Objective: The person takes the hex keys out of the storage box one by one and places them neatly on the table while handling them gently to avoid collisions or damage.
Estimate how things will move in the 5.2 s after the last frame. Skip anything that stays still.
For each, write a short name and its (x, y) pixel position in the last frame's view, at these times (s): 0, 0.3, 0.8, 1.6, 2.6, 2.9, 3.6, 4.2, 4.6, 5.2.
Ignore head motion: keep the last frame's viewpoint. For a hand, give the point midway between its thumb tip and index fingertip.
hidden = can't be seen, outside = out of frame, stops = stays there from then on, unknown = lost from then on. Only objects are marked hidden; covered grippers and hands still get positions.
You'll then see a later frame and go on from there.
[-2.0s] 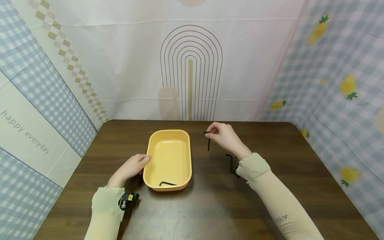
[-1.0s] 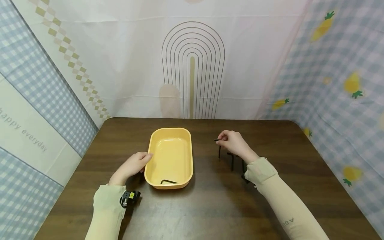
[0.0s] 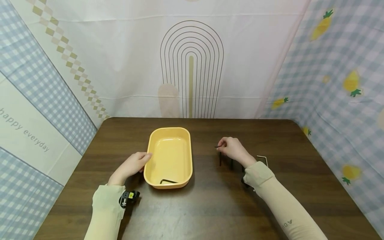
right hand: (219, 148) (220, 148) (221, 149) (222, 150) (222, 150) (222, 150) (222, 150) (207, 139) (186, 143) (168, 170)

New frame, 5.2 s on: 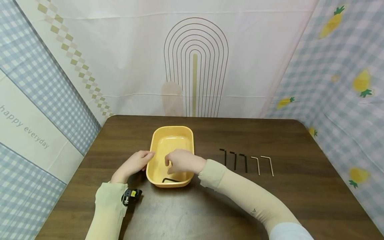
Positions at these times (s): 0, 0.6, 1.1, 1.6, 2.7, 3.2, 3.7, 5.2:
black hex key: (170, 179) (171, 181) (169, 180) (167, 179) (168, 169) (174, 152) (186, 143) (213, 151)
right hand: (170, 168) (173, 178) (169, 178) (165, 179) (164, 166) (170, 148) (185, 136) (212, 144)

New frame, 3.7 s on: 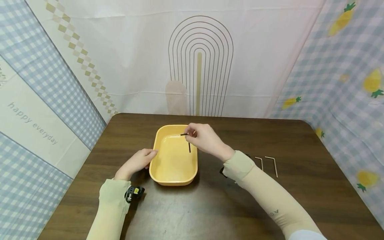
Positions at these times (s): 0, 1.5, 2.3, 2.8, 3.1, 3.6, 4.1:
black hex key: (189, 142) (216, 150) (218, 153) stops
right hand: (188, 135) (215, 144) (219, 146) stops

